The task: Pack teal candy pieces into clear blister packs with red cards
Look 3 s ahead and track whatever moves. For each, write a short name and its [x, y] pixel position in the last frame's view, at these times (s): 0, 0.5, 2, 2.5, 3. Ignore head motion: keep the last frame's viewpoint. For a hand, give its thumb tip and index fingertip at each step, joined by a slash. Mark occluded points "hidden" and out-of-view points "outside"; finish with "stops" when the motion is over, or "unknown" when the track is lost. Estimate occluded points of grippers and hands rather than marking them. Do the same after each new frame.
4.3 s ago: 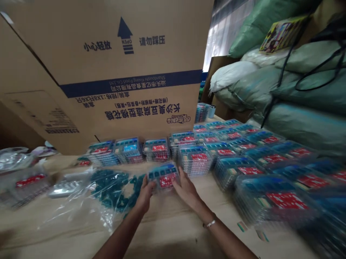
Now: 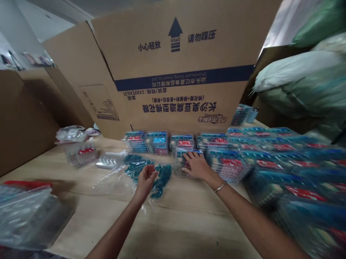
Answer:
stack of empty clear blister trays: [111, 160] [111, 160] [113, 170] [98, 193] [99, 194]
left hand: [160, 171]/[155, 168] [126, 186]/[122, 177] [113, 164]/[106, 162] [93, 171]/[85, 171] [105, 189]/[98, 181]
right hand: [183, 168]/[183, 155] [181, 160]/[184, 150] unknown

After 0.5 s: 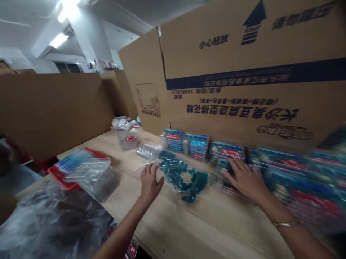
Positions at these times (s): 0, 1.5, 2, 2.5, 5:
stack of empty clear blister trays: [148, 152] [149, 159] [136, 174] [138, 176] hidden
stack of clear blister packs with red cards: [129, 140] [129, 140] [129, 140] [129, 140] [141, 154]
left hand: [161, 178]/[158, 168] [149, 154]/[143, 150] [135, 155]/[129, 153] [142, 174]/[136, 165] [142, 151]/[140, 145]

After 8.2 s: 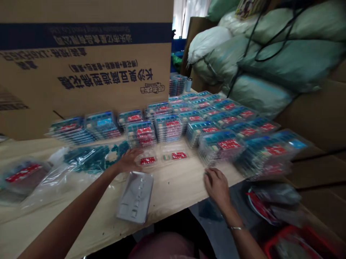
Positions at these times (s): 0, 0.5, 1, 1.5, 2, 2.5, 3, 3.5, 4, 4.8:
stack of empty clear blister trays: [136, 196] [137, 199] [138, 212] [138, 212] [138, 212] [127, 226] [120, 222] [120, 224] [114, 225] [118, 212]
clear blister pack with red card: [144, 158] [147, 161] [137, 166] [148, 162] [147, 163] [147, 166] stops
clear blister pack with red card: hidden hidden hidden hidden hidden hidden [17, 179] [11, 181] [86, 174] [175, 186]
left hand: [140, 168]/[143, 154] [135, 189]/[130, 177] [130, 170]/[133, 169] [135, 167]/[138, 170] [132, 167]/[135, 168] [73, 181]/[75, 176] [18, 183]/[7, 188] [1, 188]/outside [83, 190]/[84, 190] [134, 210]/[134, 193]
right hand: [205, 175]/[203, 172] [188, 183]/[184, 179] [143, 166]/[141, 168] [161, 158]/[159, 160] [170, 157]/[166, 159] [141, 195]/[135, 193] [136, 196]/[131, 195] [137, 195]/[131, 196] [143, 191]/[144, 176] [177, 175]/[174, 175]

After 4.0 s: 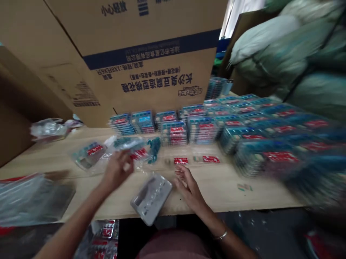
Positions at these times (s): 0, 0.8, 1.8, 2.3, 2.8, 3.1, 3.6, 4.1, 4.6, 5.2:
clear blister pack with red card: [207, 158] [207, 158] [207, 155] [208, 154] [204, 156] stops
clear blister pack with red card: [177, 159] [177, 159] [177, 159] [175, 157] [173, 157] [173, 156] [171, 157] stops
clear blister pack with red card: [134, 154] [204, 186] [203, 181] stops
left hand: [132, 165]/[132, 166] [164, 195]/[165, 181] [190, 173]/[194, 167] [189, 173]/[190, 169] [186, 161]/[187, 159] [185, 161]/[187, 160] [187, 159]/[188, 161] [185, 161]/[190, 160] stops
right hand: [176, 179]/[176, 167] [208, 176]/[204, 175] [199, 158]/[198, 159] [203, 154]/[200, 156] [194, 160]/[193, 159] [195, 161]/[192, 158] [195, 157]/[192, 158] stops

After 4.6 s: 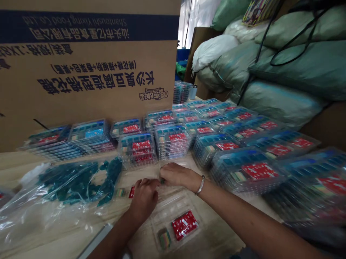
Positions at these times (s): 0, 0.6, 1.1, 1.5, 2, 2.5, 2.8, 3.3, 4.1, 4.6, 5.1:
stack of empty clear blister trays: [100, 246] [100, 246] outside [97, 250] [96, 249] [93, 251] [89, 256] outside outside outside outside
clear blister pack with red card: [174, 175] [176, 177] [177, 184] stops
clear blister pack with red card: [133, 190] [134, 191] [137, 196] stops
clear blister pack with red card: [178, 223] [178, 223] [178, 223] [179, 231] [180, 231] [178, 230] [176, 227] [178, 232] stops
left hand: [153, 193]/[162, 187] [154, 193]/[162, 186] outside/[107, 244] outside/[103, 250] outside/[102, 252] outside/[103, 248] outside/[102, 254] outside outside [28, 222]/[27, 210] [60, 216]/[55, 199]
right hand: [165, 182]/[164, 180] [167, 180]/[165, 182] [167, 202]/[169, 205] [171, 242]/[172, 246] [170, 247]/[173, 250] [169, 243]/[170, 240] [170, 239]/[171, 244] outside [106, 212]/[100, 207] [86, 192]/[84, 188] [85, 190]/[81, 192]

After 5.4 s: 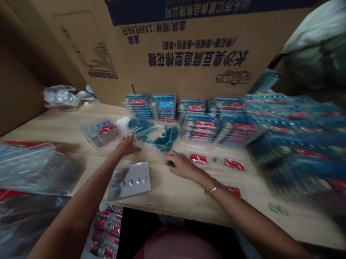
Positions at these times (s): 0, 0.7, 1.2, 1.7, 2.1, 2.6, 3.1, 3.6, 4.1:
stack of empty clear blister trays: [130, 181] [130, 181] [130, 181] [133, 180] [129, 174] [126, 172] [133, 181] stops
handful of teal candy pieces: [171, 163] [189, 184] stops
teal candy piece: hidden [188, 201] [193, 199] [191, 204] [191, 204] [191, 204] [191, 204] [201, 215] [193, 232]
left hand: [140, 148]/[135, 134] [168, 178]/[171, 178] [200, 206]/[194, 197] [139, 194]/[141, 180] [132, 184]/[131, 174] [130, 181]/[137, 177] [145, 200]/[146, 199] [190, 219]/[189, 215] [195, 235]/[187, 227]
right hand: [169, 164]/[164, 163] [204, 189]/[199, 191] [196, 205]/[194, 201] [194, 192]/[188, 187] [180, 207]/[175, 190] [187, 204]/[182, 193] [203, 213]/[193, 205] [203, 217]/[200, 214] [197, 239]/[193, 238]

